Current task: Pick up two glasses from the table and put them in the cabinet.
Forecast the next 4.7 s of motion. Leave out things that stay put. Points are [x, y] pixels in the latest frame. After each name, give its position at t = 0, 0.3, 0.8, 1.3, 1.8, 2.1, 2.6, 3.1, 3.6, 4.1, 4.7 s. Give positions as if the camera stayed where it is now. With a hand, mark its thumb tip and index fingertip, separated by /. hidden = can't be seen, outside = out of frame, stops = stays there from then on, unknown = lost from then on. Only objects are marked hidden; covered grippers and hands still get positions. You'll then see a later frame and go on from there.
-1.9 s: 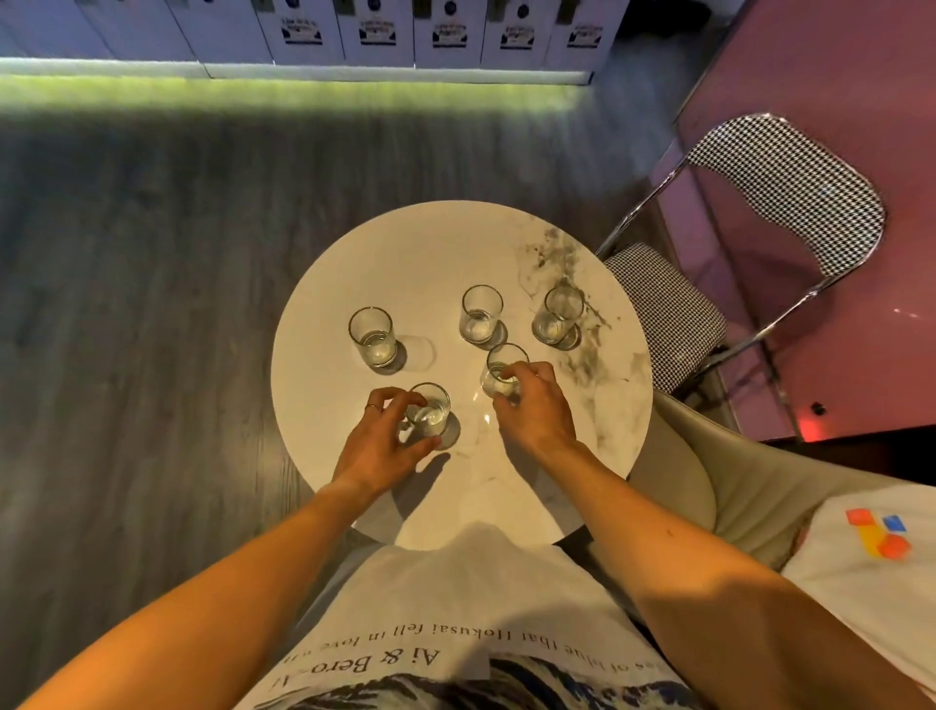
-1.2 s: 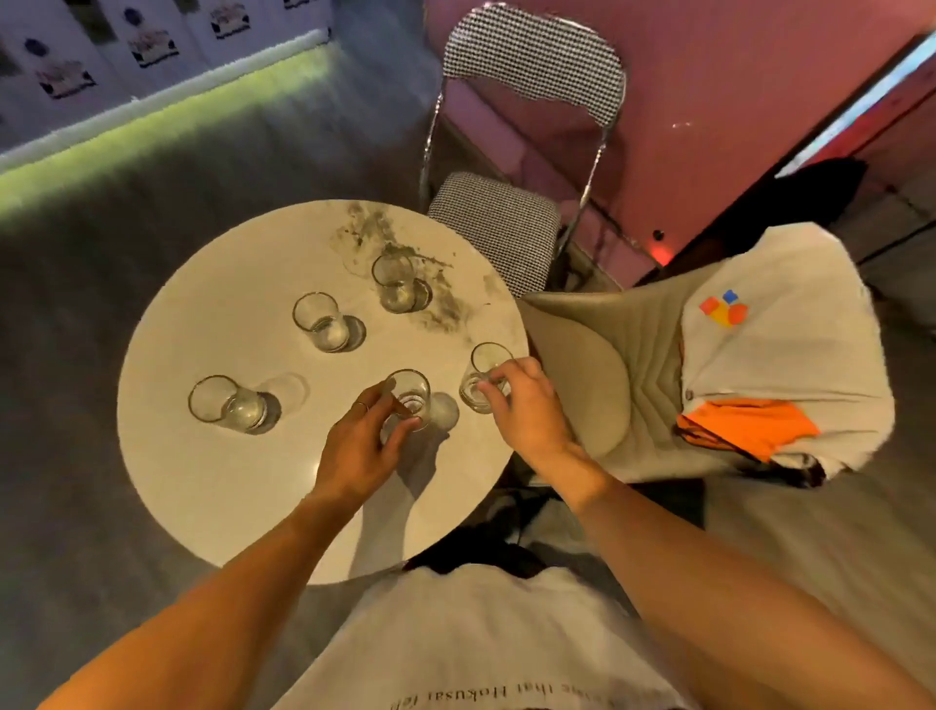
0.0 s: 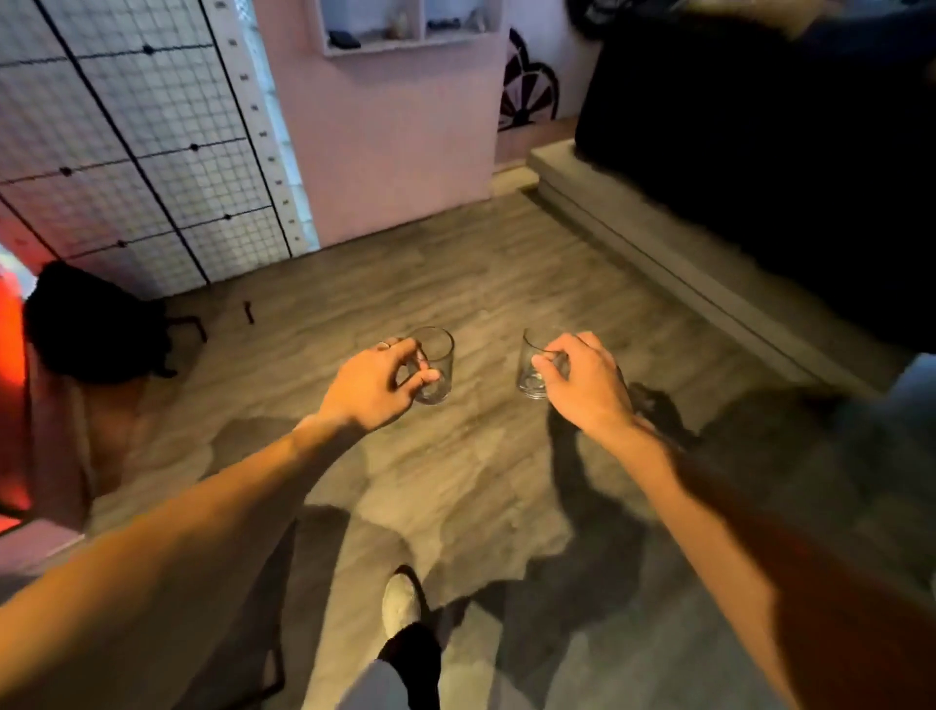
clear drinking glass: [430, 365] [460, 187] [472, 74] [447, 6] outside outside outside outside outside outside hidden
clear drinking glass: [540, 365] [536, 189] [521, 80] [478, 14] outside outside outside outside outside outside hidden
left hand: [438, 359]/[420, 359] [464, 193]/[449, 196] [475, 69]/[462, 78] [448, 5]/[441, 11] outside outside outside outside outside outside outside
right hand: [538, 348]/[546, 347] [536, 186]/[544, 190] [520, 75]/[526, 79] [478, 12]/[483, 13] outside outside outside outside outside outside outside

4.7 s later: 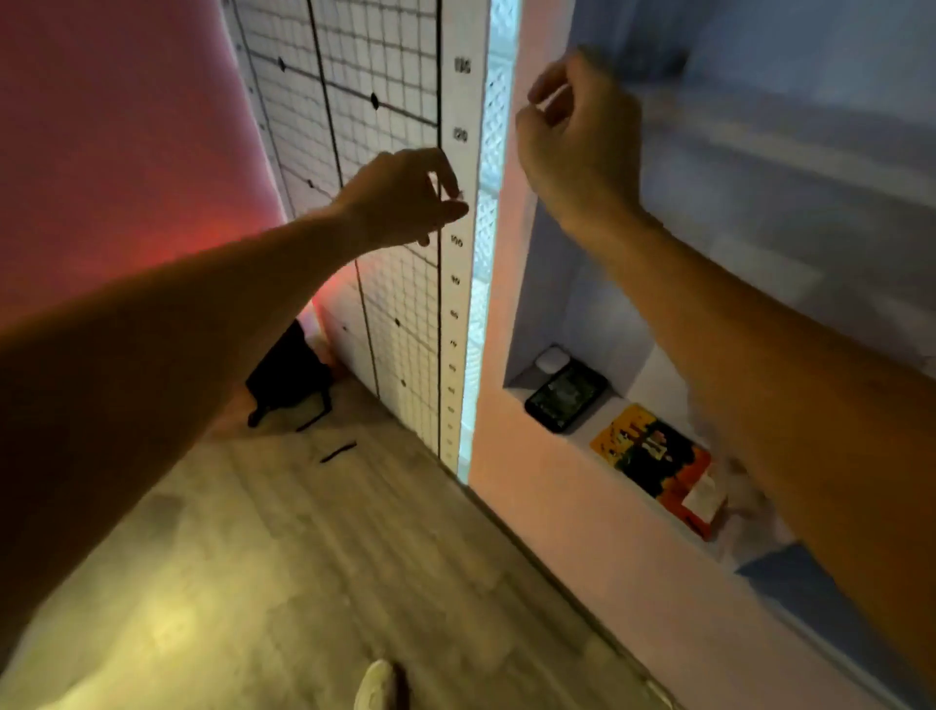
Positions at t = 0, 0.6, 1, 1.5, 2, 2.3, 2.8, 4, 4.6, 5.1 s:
left hand: [467, 208]/[455, 201] outside outside outside outside outside outside outside outside outside
right hand: [532, 110]/[533, 105] outside outside outside outside outside outside outside outside outside

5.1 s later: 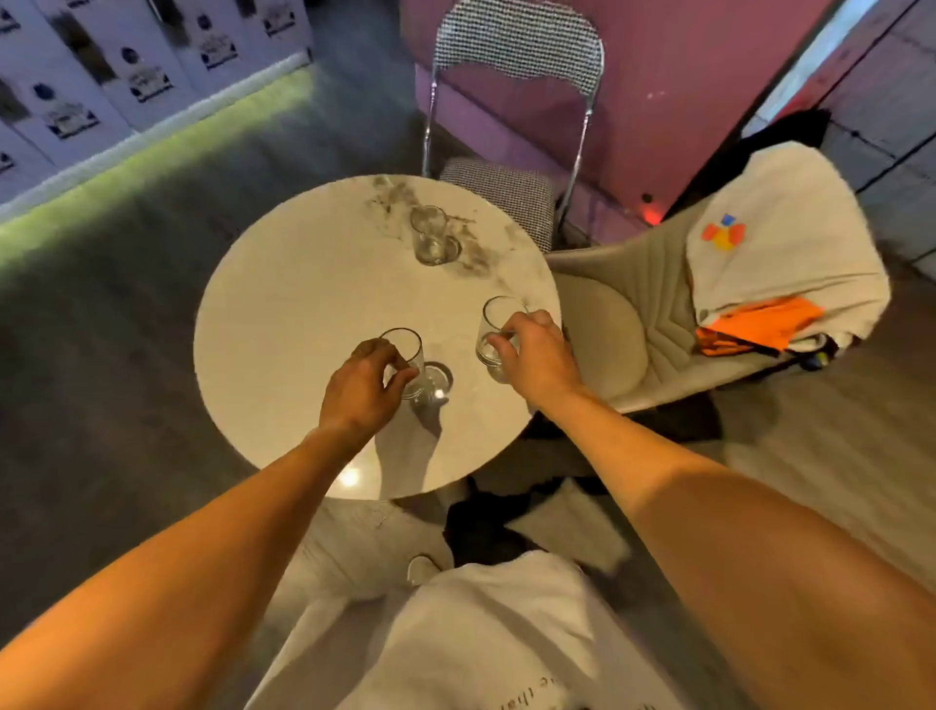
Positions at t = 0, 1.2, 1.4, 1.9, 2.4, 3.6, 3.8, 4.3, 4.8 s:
clear drinking glass: [404, 363] outside outside outside outside outside outside outside outside
clear drinking glass: [500, 332] outside outside outside outside outside outside outside outside
left hand: [419, 370]/[407, 374] outside outside outside outside outside outside outside outside
right hand: [501, 339]/[510, 339] outside outside outside outside outside outside outside outside

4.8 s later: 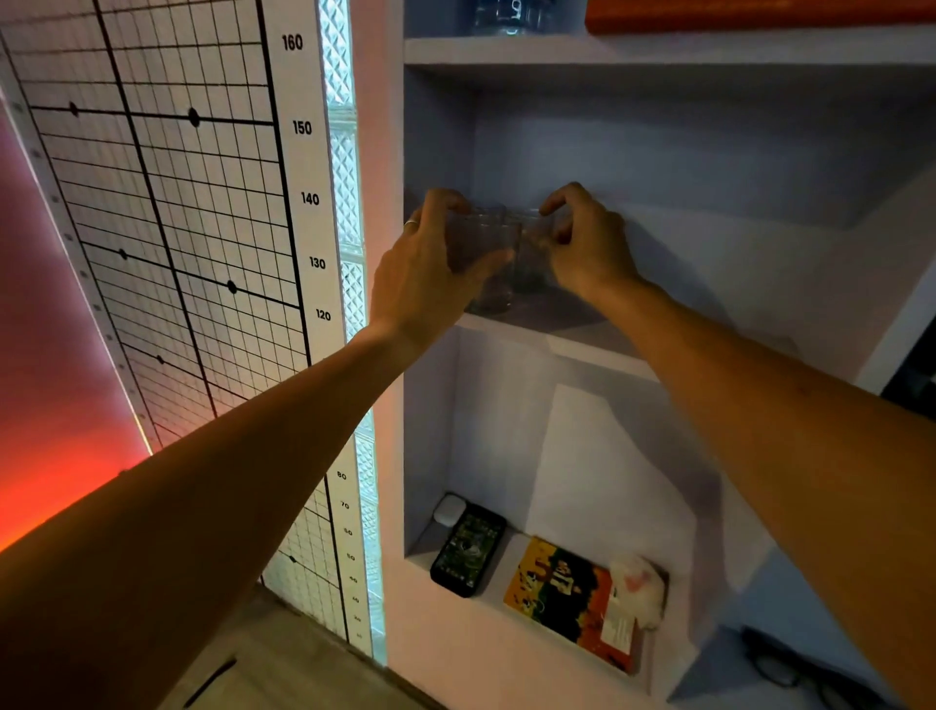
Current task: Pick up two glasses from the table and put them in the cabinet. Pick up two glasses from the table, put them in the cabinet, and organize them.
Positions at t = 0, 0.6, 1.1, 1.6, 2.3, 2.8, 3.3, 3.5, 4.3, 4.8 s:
clear drinking glass: [484, 263] [503, 258] hidden hidden hidden hidden hidden hidden hidden hidden
left hand: [508, 247]/[463, 203] [515, 251]/[484, 203] [437, 311]/[427, 305] outside unknown
right hand: [534, 234]/[545, 214] [569, 243]/[559, 216] [473, 253]/[453, 264] outside unknown

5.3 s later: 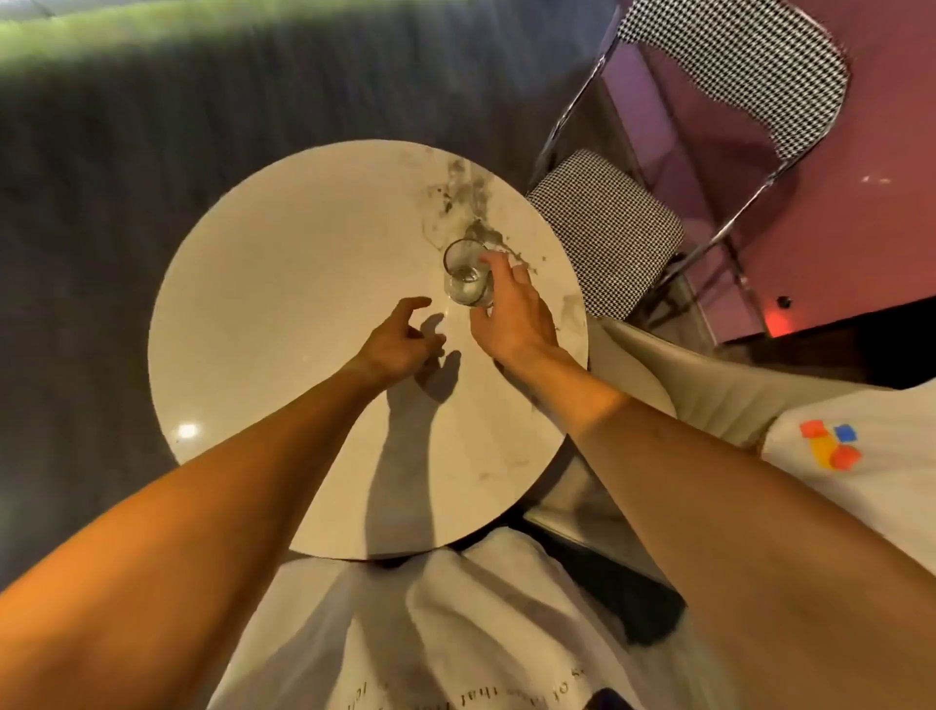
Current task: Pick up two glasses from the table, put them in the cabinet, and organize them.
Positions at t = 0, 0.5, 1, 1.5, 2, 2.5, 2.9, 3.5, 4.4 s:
clear drinking glass: [468, 272] [470, 288] [569, 444] outside outside outside outside outside hidden
left hand: [447, 334]/[432, 305] [473, 322]/[455, 278] [548, 505]/[568, 444] outside outside outside outside outside unknown
right hand: [481, 307]/[484, 263] [480, 293]/[478, 286] [568, 492]/[574, 479] outside outside outside outside outside unknown

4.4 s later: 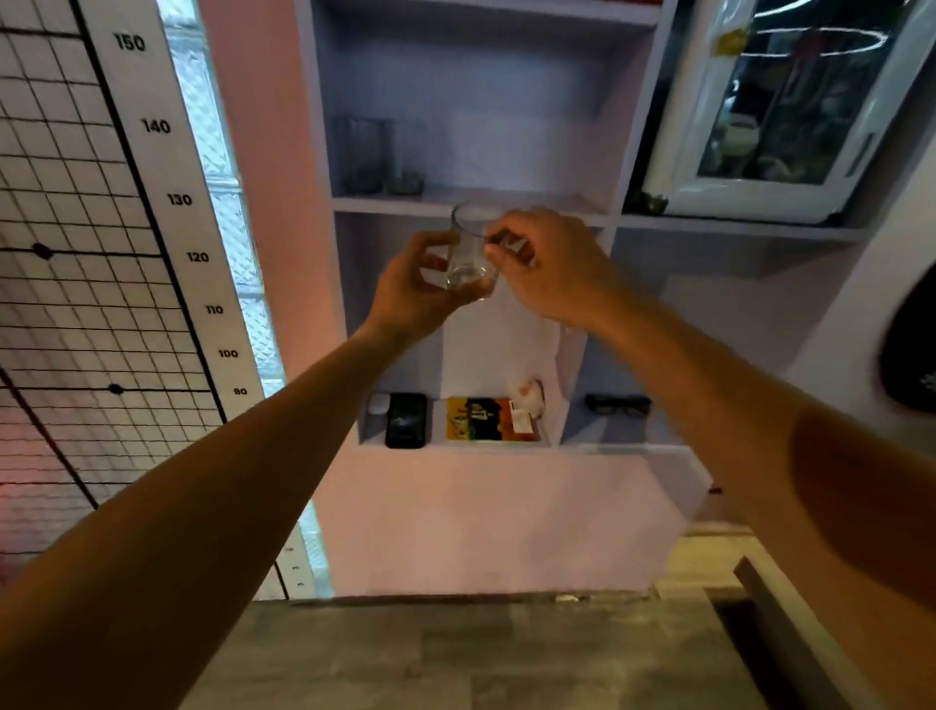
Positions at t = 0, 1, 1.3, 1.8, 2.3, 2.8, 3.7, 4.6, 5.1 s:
clear drinking glass: [361, 157] [361, 157] [361, 157] [361, 157] [361, 157] [361, 157] [361, 157] [518, 168] [526, 161]
clear drinking glass: [405, 160] [405, 160] [405, 160] [405, 160] [427, 153] [500, 157] [490, 145] stops
clear drinking glass: [474, 250] [456, 159] [451, 156] [442, 151] [448, 149] stops
left hand: [491, 285]/[456, 242] [469, 182]/[450, 175] [472, 185]/[457, 167] [450, 176]/[442, 189] [439, 174]/[425, 177] [504, 178]/[494, 172] [410, 183]/[401, 187] [524, 188]/[504, 180] [534, 192]/[523, 173]
right hand: [488, 247]/[487, 240] [468, 144]/[465, 120] [477, 159]/[465, 136] [464, 140]/[452, 127] [444, 139]/[445, 139] [513, 149]/[515, 128] [422, 143]/[408, 119] [533, 145]/[532, 139] [540, 174]/[545, 138]

